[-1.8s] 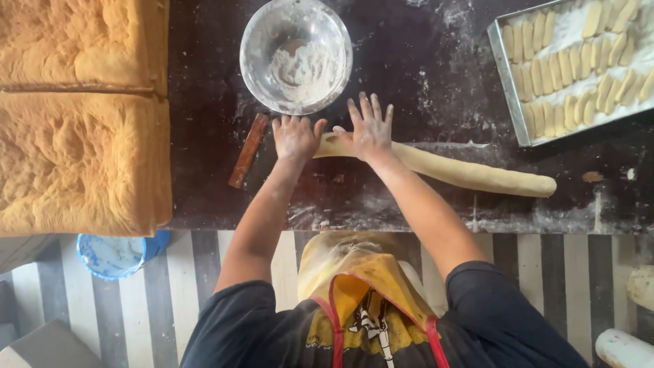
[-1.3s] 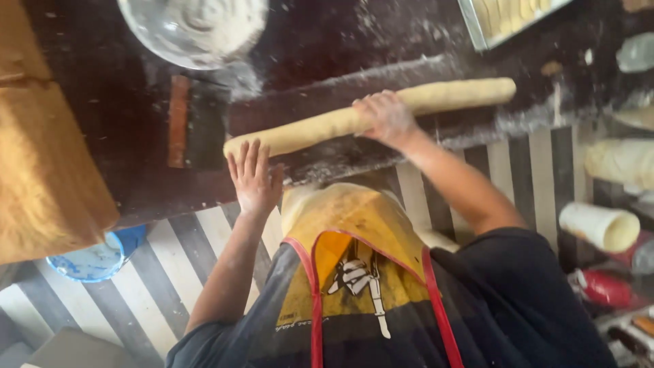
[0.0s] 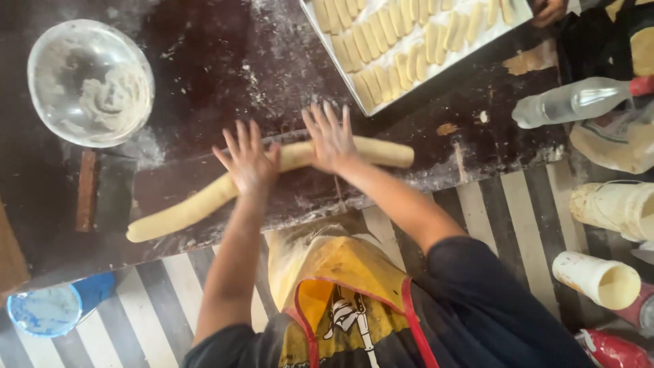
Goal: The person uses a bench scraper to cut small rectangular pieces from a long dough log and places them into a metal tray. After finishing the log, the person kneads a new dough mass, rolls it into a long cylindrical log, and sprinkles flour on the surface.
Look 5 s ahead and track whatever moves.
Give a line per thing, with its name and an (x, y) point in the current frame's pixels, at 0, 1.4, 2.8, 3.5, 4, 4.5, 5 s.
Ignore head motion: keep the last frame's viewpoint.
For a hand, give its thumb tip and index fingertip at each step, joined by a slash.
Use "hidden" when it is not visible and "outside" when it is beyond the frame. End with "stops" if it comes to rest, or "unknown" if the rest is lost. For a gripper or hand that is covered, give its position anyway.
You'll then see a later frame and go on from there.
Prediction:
long pale dough log: (268, 164) (239, 186) (313, 189) (375, 151) (385, 175) (386, 167) (377, 162)
left hand: (279, 149)/(256, 126) (333, 178)/(321, 145) (260, 212)/(256, 186) (294, 141)/(268, 116) (283, 183)/(263, 157) (287, 235)/(270, 210) (262, 173)/(241, 151)
right hand: (300, 158)/(307, 116) (348, 176)/(357, 143) (372, 185)/(378, 170) (311, 159)/(316, 126) (292, 188)/(300, 156) (307, 232)/(296, 209) (283, 179)/(287, 147)

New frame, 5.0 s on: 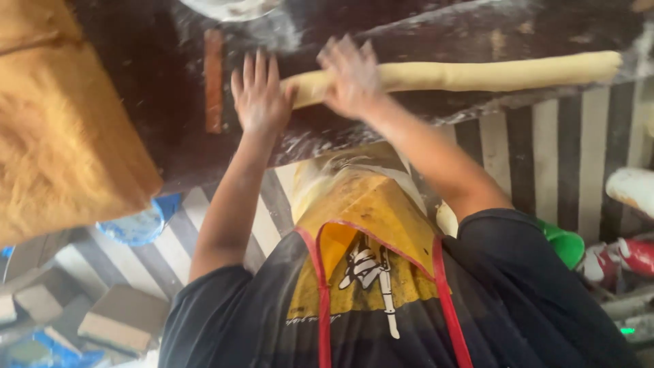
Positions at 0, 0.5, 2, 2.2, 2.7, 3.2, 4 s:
long pale dough log: (434, 76) (432, 110) (347, 118) (385, 116) (465, 98) (432, 60) (406, 96)
left hand: (295, 86)/(271, 58) (348, 159)/(345, 128) (326, 136)/(325, 109) (319, 141)/(316, 113) (296, 150)/(285, 119) (294, 55)/(268, 32) (320, 119)/(308, 84)
right hand: (318, 94)/(324, 53) (438, 125)/(442, 91) (397, 106)/(400, 88) (380, 122)/(386, 98) (378, 137)/(379, 109) (396, 37)/(409, 1) (459, 84)/(477, 52)

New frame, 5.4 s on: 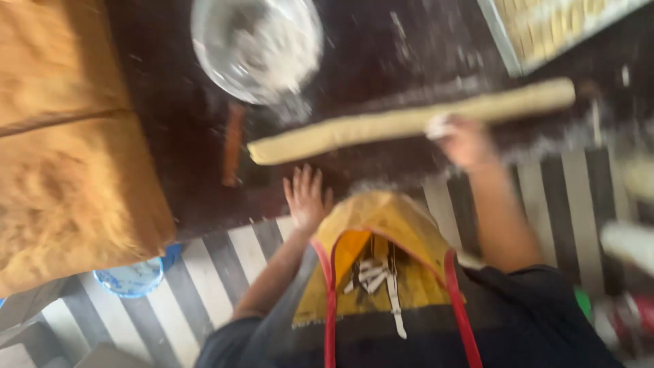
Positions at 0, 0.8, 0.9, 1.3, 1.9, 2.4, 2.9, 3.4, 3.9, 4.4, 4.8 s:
long pale dough log: (411, 122) (411, 122) (411, 122) (411, 122) (431, 77) (451, 96) (487, 131) (478, 118) (475, 118) (460, 121) (438, 124)
left hand: (330, 191)/(318, 172) (290, 168)/(267, 154) (294, 168)/(269, 152) (309, 153)/(280, 140) (324, 87)/(315, 67) (309, 112)/(304, 90) (323, 172)/(315, 147) (275, 115)/(255, 91) (317, 112)/(297, 85) (318, 117)/(299, 88) (309, 114)/(286, 89)
right hand: (453, 124)/(446, 119) (437, 165)/(430, 156) (479, 174)/(474, 165) (569, 191)/(561, 185) (411, 87)/(416, 68) (404, 118)/(410, 94) (407, 163)/(413, 132) (335, 170)/(322, 133) (335, 164)/(328, 128) (336, 166)/(331, 132) (343, 163)/(337, 132)

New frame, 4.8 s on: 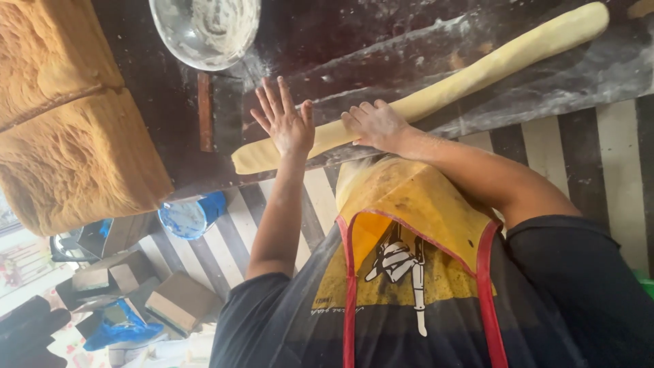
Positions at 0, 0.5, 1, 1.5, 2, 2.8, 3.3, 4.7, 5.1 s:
long pale dough log: (424, 102) (357, 99) (281, 101) (243, 119) (241, 114) (309, 88) (346, 59) (329, 127) (332, 132)
left hand: (311, 101)/(283, 80) (305, 86)/(277, 68) (320, 83)/(298, 66) (320, 79)/(298, 57) (338, 78)/(318, 52) (413, 69)/(389, 29) (475, 45)/outside (436, 105)/(426, 55) (448, 100)/(427, 56)
right hand: (357, 146)/(344, 114) (378, 120)/(376, 80) (401, 99)/(394, 56) (415, 106)/(412, 68) (374, 119)/(370, 84) (425, 94)/(449, 53) (504, 47)/(502, 21) (449, 64)/(466, 14) (454, 69)/(463, 17)

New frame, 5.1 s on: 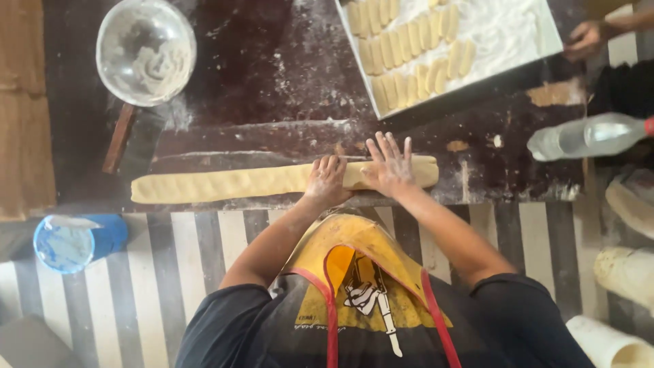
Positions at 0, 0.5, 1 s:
long pale dough log: (286, 180) (306, 178) (338, 177)

